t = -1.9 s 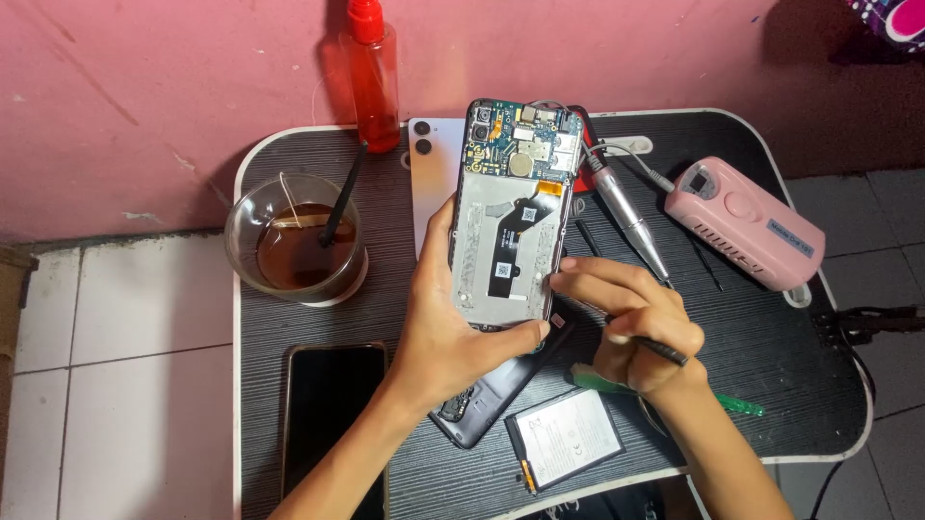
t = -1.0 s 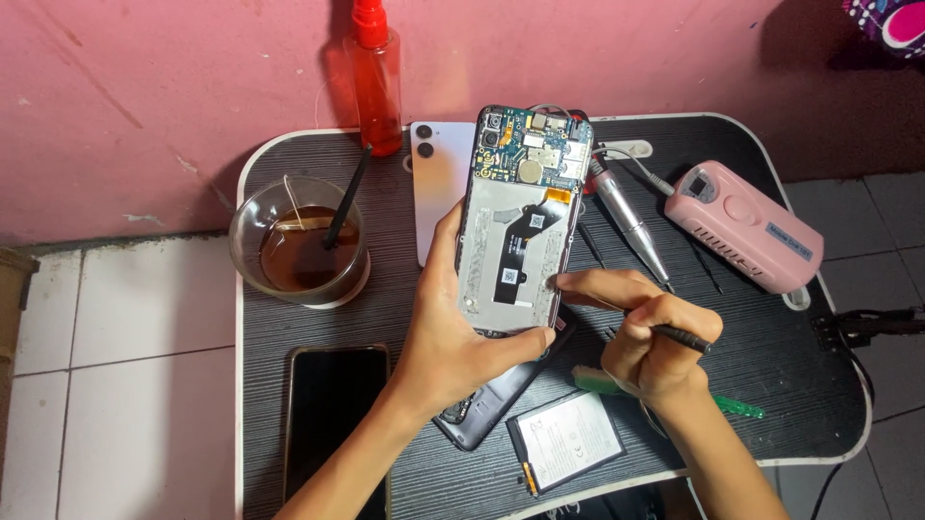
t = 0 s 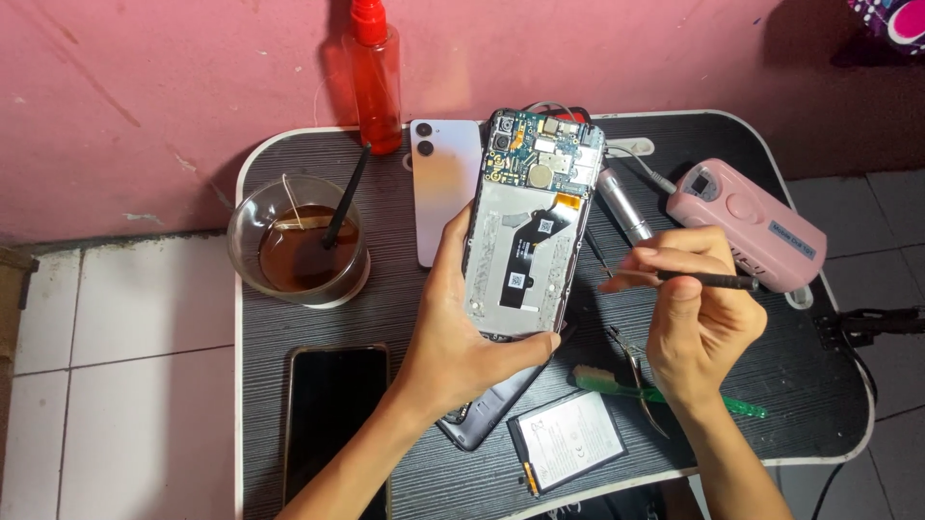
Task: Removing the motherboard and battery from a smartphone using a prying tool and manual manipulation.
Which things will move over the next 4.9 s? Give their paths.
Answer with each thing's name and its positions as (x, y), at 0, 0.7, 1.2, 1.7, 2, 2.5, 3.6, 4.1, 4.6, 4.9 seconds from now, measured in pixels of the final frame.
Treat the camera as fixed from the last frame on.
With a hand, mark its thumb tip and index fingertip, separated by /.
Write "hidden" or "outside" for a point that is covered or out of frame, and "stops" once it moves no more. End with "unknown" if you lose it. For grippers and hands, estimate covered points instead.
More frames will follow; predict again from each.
thin black-handled screwdriver pry tool: (679, 277) (654, 302) (647, 290) (647, 284) (641, 289) (643, 280) (657, 310) (652, 318) stops
left hand: (555, 333)/(496, 199) (555, 326)/(493, 196) (555, 324)/(494, 195) (554, 320)/(488, 191) stops
right hand: (686, 279)/(643, 259) (652, 301)/(633, 294) (644, 285)/(629, 280) (647, 284)/(631, 275) (642, 285)/(627, 280) (648, 280)/(627, 274) (660, 313)/(641, 309) (652, 321)/(631, 313) stops

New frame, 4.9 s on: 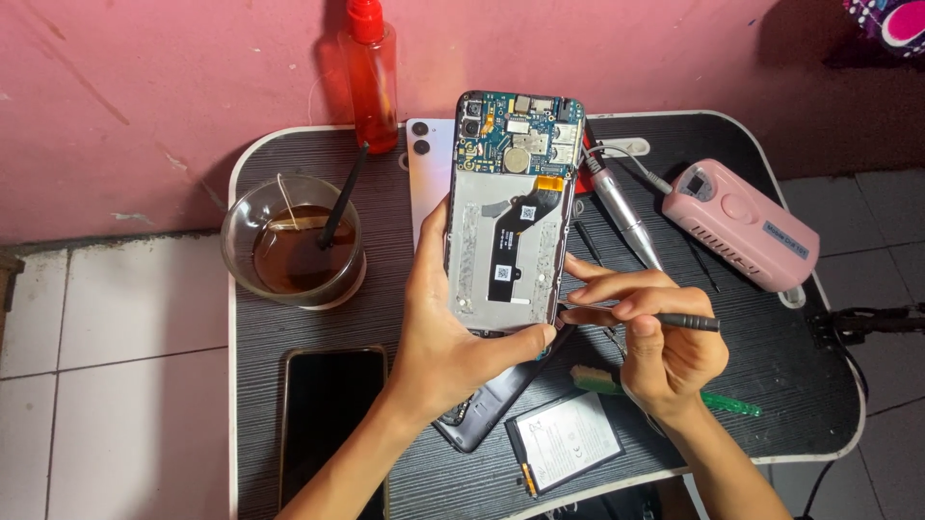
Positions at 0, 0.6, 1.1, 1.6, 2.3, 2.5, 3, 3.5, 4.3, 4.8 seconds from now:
thin black-handled screwdriver pry tool: (646, 318) (647, 318) (646, 319) (648, 319) (648, 320) (647, 323) (654, 316) (647, 325) (644, 331) (681, 303)
right hand: (646, 319)/(628, 306) (644, 318)/(626, 308) (646, 319)/(628, 309) (646, 317)/(628, 311) (647, 320)/(625, 313) (647, 324)/(630, 322) (655, 322)/(634, 311) (646, 326)/(625, 323) (641, 332)/(619, 332) (679, 305)/(656, 297)

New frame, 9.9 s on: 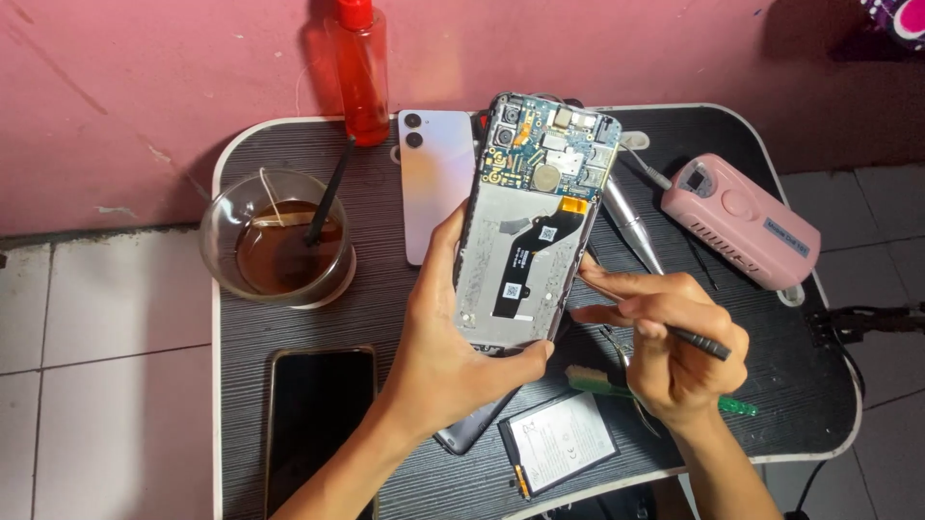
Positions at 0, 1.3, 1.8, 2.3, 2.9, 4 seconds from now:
thin black-handled screwdriver pry tool: (659, 324) (672, 293) (669, 289) (669, 288) (665, 293) (681, 284)
right hand: (651, 323)/(628, 313) (667, 290)/(652, 276) (665, 285)/(647, 278) (666, 284)/(649, 276) (663, 288)/(648, 283) (681, 280)/(666, 271)

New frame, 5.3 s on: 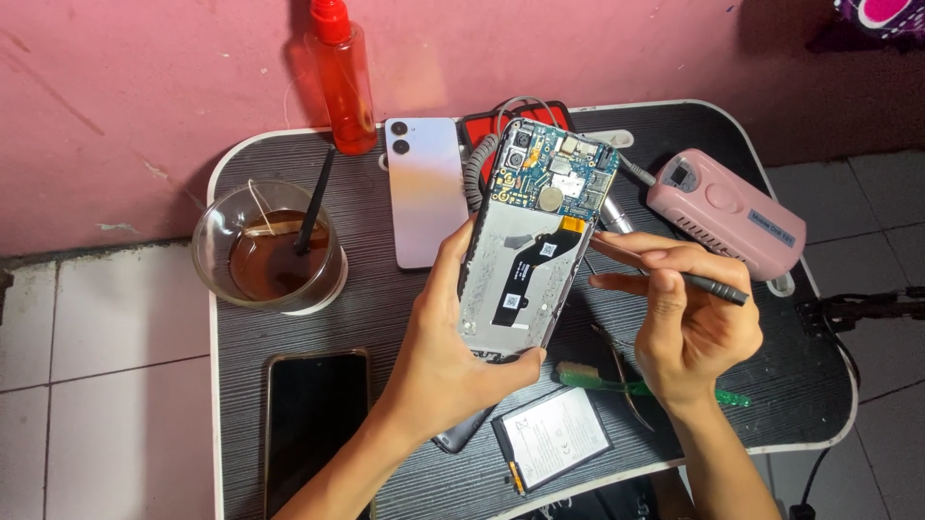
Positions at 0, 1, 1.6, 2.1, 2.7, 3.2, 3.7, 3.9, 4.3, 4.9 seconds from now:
opened smartphone with exposed motherboard: (530, 251) (535, 252) (555, 288) (556, 279) (551, 265) (553, 268) (558, 271) (559, 274) (556, 273) (525, 249)
thin black-handled screwdriver pry tool: (676, 274) (731, 259) (731, 278) (721, 248) (696, 268) (703, 233) (699, 227) (693, 224) (688, 229) (618, 255)
left hand: (539, 348)/(491, 217) (548, 349)/(492, 214) (560, 370)/(511, 254) (557, 366)/(508, 247) (559, 360)/(512, 231) (558, 363)/(517, 232) (554, 367)/(524, 236) (553, 369)/(529, 235) (556, 368)/(529, 233) (546, 346)/(498, 216)
right hand: (673, 268)/(662, 260) (728, 251)/(704, 248) (648, 261)/(661, 263) (641, 260)/(658, 256) (625, 237)/(636, 235) (619, 243)/(630, 238) (622, 250)/(644, 232) (622, 255)/(649, 231) (618, 249)/(630, 243) (556, 291)/(572, 262)

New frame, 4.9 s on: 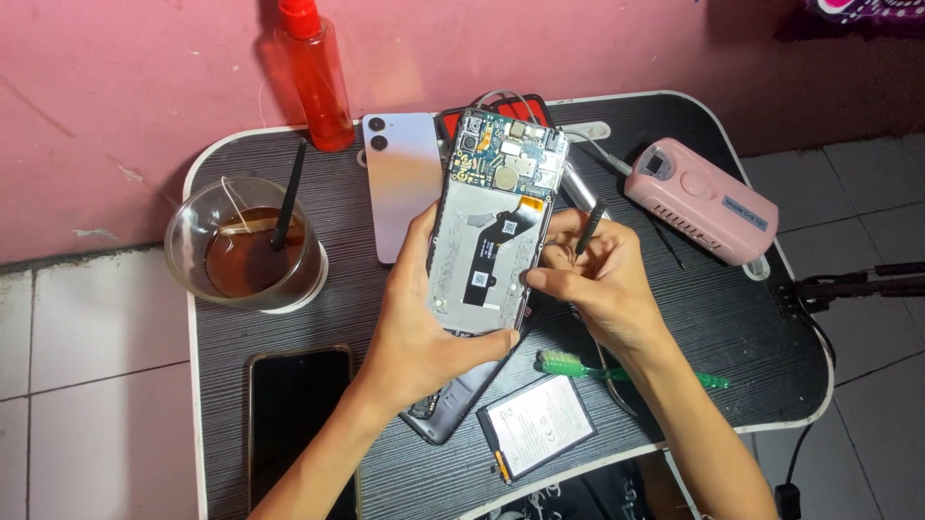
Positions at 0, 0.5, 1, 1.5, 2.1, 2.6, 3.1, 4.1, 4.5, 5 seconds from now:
opened smartphone with exposed motherboard: (491, 234) (491, 234) (503, 235) (500, 232) (462, 207) (451, 205) (461, 208) (428, 185) (425, 187) (418, 189)
thin black-handled screwdriver pry tool: (585, 238) (572, 251) (575, 254) (569, 254) (523, 267) (524, 268) (530, 263) (571, 274) (565, 264) (556, 280)
left hand: (515, 328)/(464, 202) (514, 323)/(464, 200) (513, 320)/(470, 208) (514, 326)/(462, 200) (494, 297)/(435, 180) (497, 291)/(424, 178) (479, 286)/(439, 177) (468, 282)/(405, 171) (465, 282)/(398, 175) (466, 284)/(391, 171)
right hand: (526, 276)/(541, 247) (527, 289)/(527, 254) (533, 282)/(546, 259) (531, 289)/(548, 266) (492, 330)/(492, 240) (481, 319)/(502, 193) (491, 307)/(511, 190) (567, 281)/(558, 264) (558, 278)/(548, 253) (476, 342)/(466, 325)

